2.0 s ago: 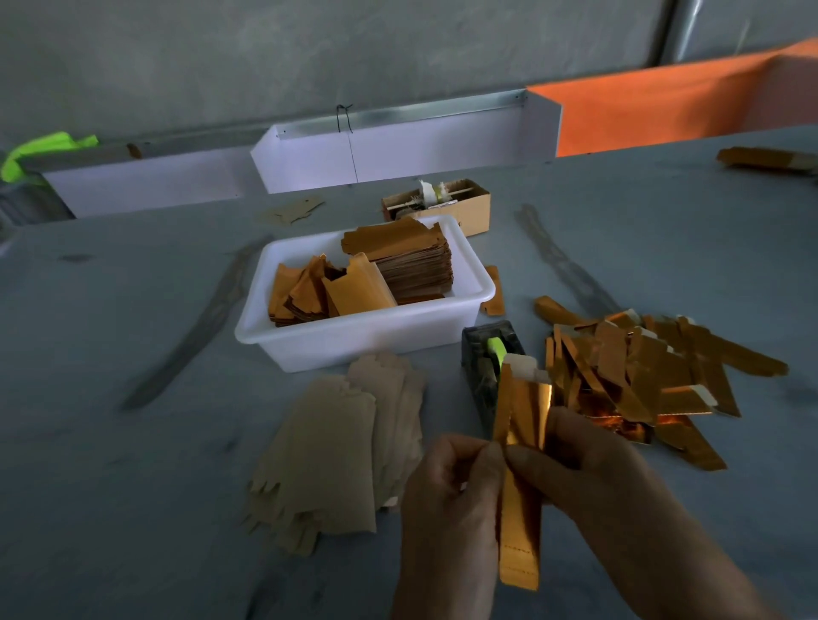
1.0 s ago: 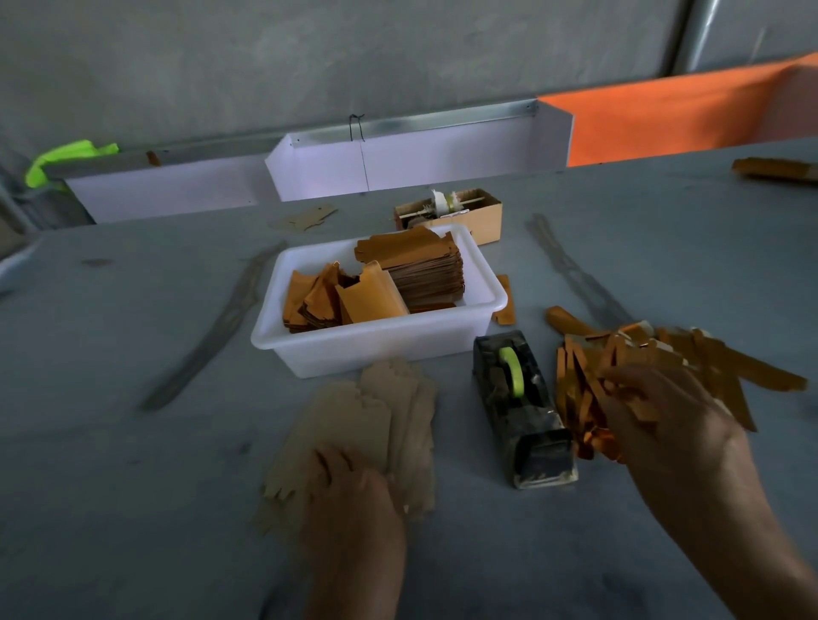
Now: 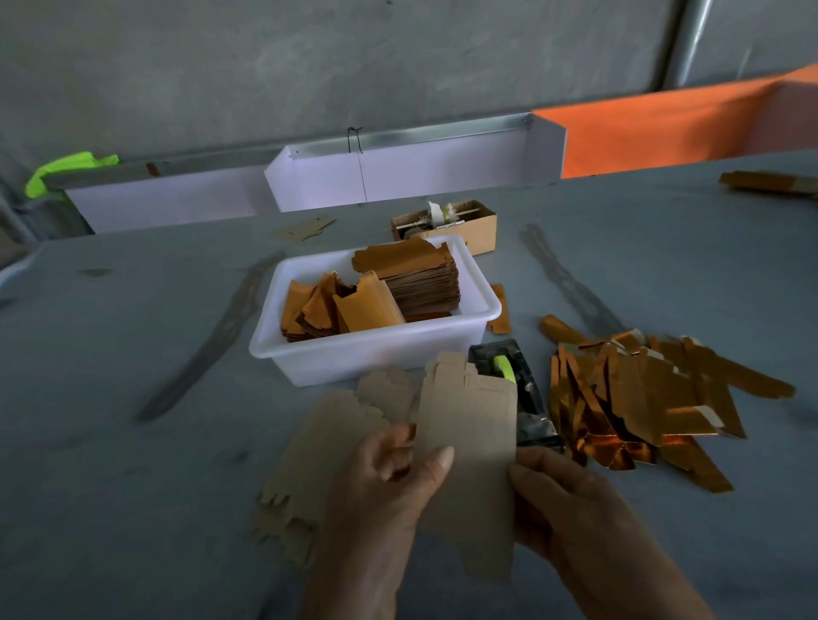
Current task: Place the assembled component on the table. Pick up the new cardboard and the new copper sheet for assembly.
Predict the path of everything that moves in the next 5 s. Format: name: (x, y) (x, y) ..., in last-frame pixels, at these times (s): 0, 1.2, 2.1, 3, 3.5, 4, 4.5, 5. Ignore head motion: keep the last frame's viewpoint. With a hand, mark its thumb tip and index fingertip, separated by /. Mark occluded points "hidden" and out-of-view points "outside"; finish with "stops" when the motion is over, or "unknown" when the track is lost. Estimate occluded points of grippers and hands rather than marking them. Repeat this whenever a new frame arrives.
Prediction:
copper foil cardboard box blank: (467, 463) (398, 457) (440, 462) (468, 494) (481, 496) (511, 451) (501, 508) (494, 485)
left hand: (444, 450)/(420, 423) (366, 442)/(390, 440) (458, 463)/(442, 447) (468, 488)/(484, 484) (472, 471)/(458, 459) (494, 473)/(492, 513) (499, 519)/(497, 533) (479, 466)/(491, 488)
right hand: (502, 472)/(483, 466) (439, 469)/(426, 482) (469, 484)/(474, 483) (477, 465)/(470, 457) (477, 457)/(468, 468) (477, 457)/(477, 490) (474, 459)/(466, 473) (552, 425)/(550, 438)

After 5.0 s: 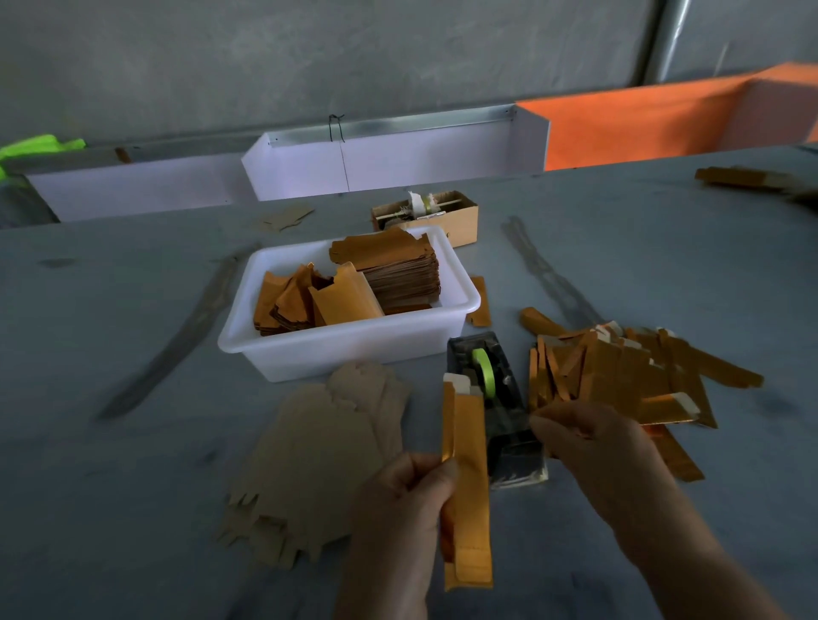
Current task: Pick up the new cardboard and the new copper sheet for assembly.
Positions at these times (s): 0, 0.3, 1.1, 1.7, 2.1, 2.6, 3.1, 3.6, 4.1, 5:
copper foil cardboard box blank: (468, 483) (479, 463) (498, 440) (519, 436) (526, 469) (530, 485) (527, 474) (509, 450) (546, 417) (616, 386)
left hand: (455, 462)/(466, 484) (466, 440)/(480, 466) (490, 423)/(496, 443) (507, 409)/(513, 420) (512, 449)/(527, 459) (526, 463)/(540, 469) (509, 451)/(532, 473) (492, 449)/(508, 463) (400, 444)/(392, 450) (261, 461)/(258, 470)
right hand: (528, 419)/(526, 433) (501, 417)/(504, 430) (510, 447)/(512, 460) (527, 456)/(530, 457) (547, 474)/(529, 457) (525, 464)/(541, 429) (513, 461)/(534, 434) (505, 481)/(516, 438) (547, 411)/(533, 403) (608, 416)/(597, 398)

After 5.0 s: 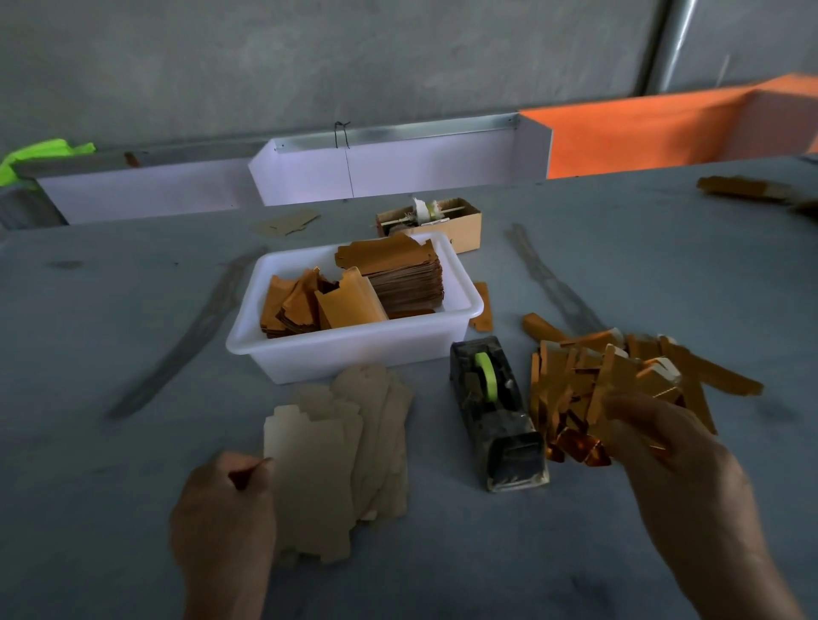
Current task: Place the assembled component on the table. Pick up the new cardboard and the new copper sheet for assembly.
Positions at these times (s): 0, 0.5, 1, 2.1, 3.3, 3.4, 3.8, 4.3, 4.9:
copper foil cardboard box blank: (308, 483) (343, 510) (324, 512) (447, 481) (481, 503) (486, 500) (487, 467) (501, 479) (469, 476)
left hand: (267, 461)/(264, 469) (342, 471)/(298, 460) (344, 487)/(283, 450) (470, 468)/(454, 444) (479, 482)/(479, 478) (478, 474)/(481, 471) (482, 506)/(476, 483) (492, 486)/(485, 475) (458, 465)/(472, 480)
right hand: (608, 419)/(597, 402) (490, 477)/(472, 466) (452, 521)/(440, 516) (477, 461)/(480, 465) (470, 475)/(462, 468) (474, 474)/(463, 466) (466, 464)/(465, 451) (488, 454)/(477, 471) (521, 423)/(521, 436)

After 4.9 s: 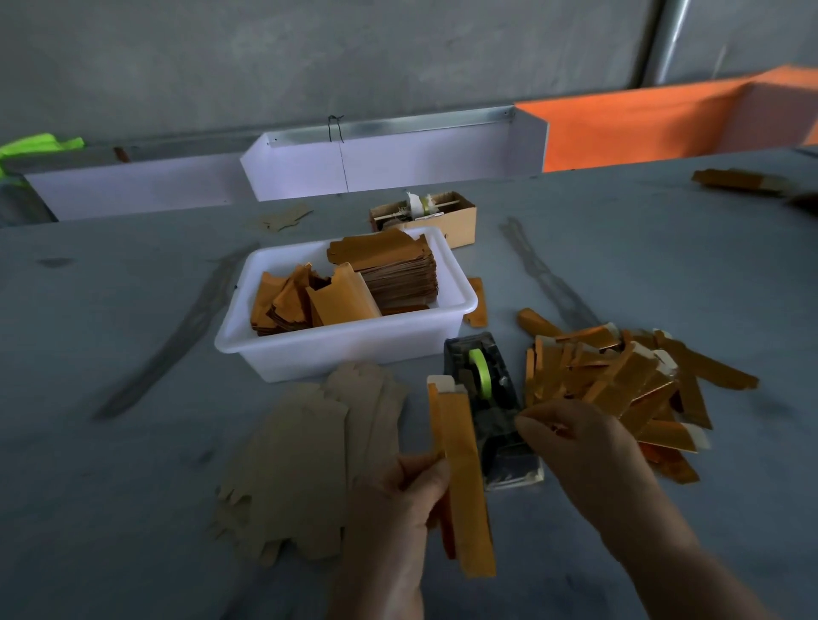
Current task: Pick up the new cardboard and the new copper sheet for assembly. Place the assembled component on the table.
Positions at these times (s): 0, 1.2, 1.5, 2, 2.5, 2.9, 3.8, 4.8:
copper foil cardboard box blank: (461, 476) (510, 447) (511, 448) (513, 465) (515, 475) (518, 475) (498, 462) (590, 378)
copper foil cardboard box blank: (302, 470) (302, 470) (302, 470) (302, 470) (302, 470) (302, 470) (302, 470) (300, 449)
left hand: (451, 464)/(464, 479) (498, 426)/(501, 431) (506, 423)/(506, 428) (513, 455)/(513, 457) (520, 461)/(529, 467) (499, 457)/(519, 475) (483, 448)/(491, 440) (333, 467)/(320, 476)
right hand: (514, 420)/(514, 434) (511, 444)/(513, 446) (516, 459)/(519, 449) (530, 471)/(512, 455) (509, 463)/(529, 421) (504, 454)/(528, 430) (494, 461)/(475, 455) (586, 414)/(573, 400)

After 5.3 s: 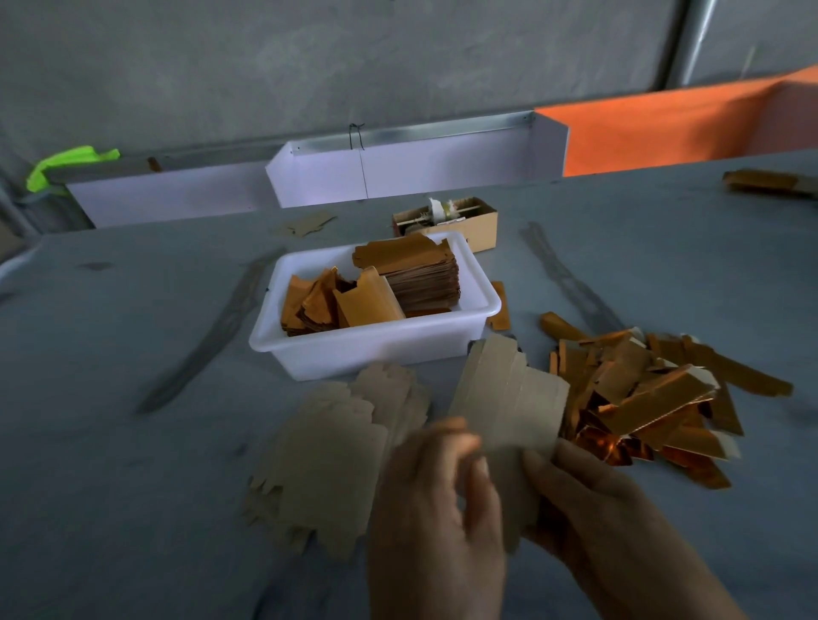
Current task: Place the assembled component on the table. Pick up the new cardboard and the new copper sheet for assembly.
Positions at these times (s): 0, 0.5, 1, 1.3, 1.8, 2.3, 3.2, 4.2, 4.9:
copper foil cardboard box blank: (505, 435) (483, 475) (477, 479) (490, 498) (514, 505) (529, 447) (500, 469) (517, 442) (535, 440)
left hand: (485, 446)/(486, 431) (496, 474)/(483, 438) (509, 474)/(503, 474) (497, 466)/(514, 474) (498, 464)/(493, 462) (538, 539)/(523, 512) (482, 458)/(491, 464) (506, 435)/(511, 437) (522, 420)/(525, 419)
right hand: (524, 463)/(497, 448) (506, 496)/(487, 484) (503, 466)/(501, 482) (496, 484)/(505, 473) (517, 453)/(500, 441) (511, 439)/(498, 460) (546, 426)/(546, 430) (543, 442)/(543, 453) (538, 440)/(539, 448)

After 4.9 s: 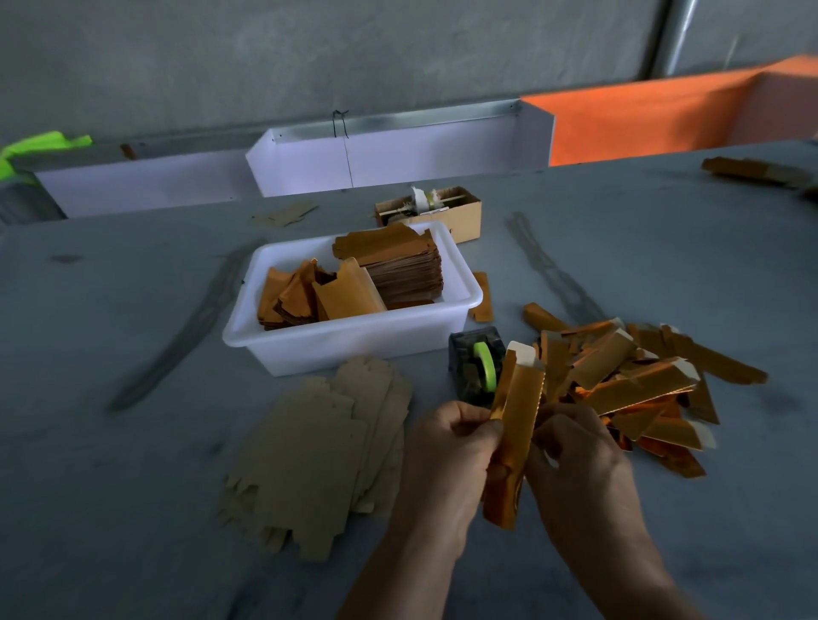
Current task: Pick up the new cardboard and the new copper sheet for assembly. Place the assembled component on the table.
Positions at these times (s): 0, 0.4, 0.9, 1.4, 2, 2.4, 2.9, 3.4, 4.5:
copper foil cardboard box blank: (514, 435) (513, 436) (524, 453) (527, 464) (539, 413) (520, 450) (613, 373) (622, 377) (622, 377)
copper foil cardboard box blank: hidden hidden hidden hidden hidden hidden (305, 434) (304, 436) (466, 481)
left hand: (502, 414)/(504, 413) (504, 412)/(504, 412) (519, 437)/(523, 440) (529, 452)/(538, 451) (522, 440)/(527, 447) (497, 439)/(511, 450) (382, 456)/(329, 437) (329, 466)/(328, 489) (480, 471)/(471, 427)
right hand: (517, 434)/(519, 441) (523, 443)/(522, 446) (535, 458)/(512, 438) (521, 454)/(531, 380) (503, 439)/(540, 405) (497, 446)/(500, 433) (612, 336)/(615, 346) (631, 384)/(631, 356) (484, 482)/(490, 465)

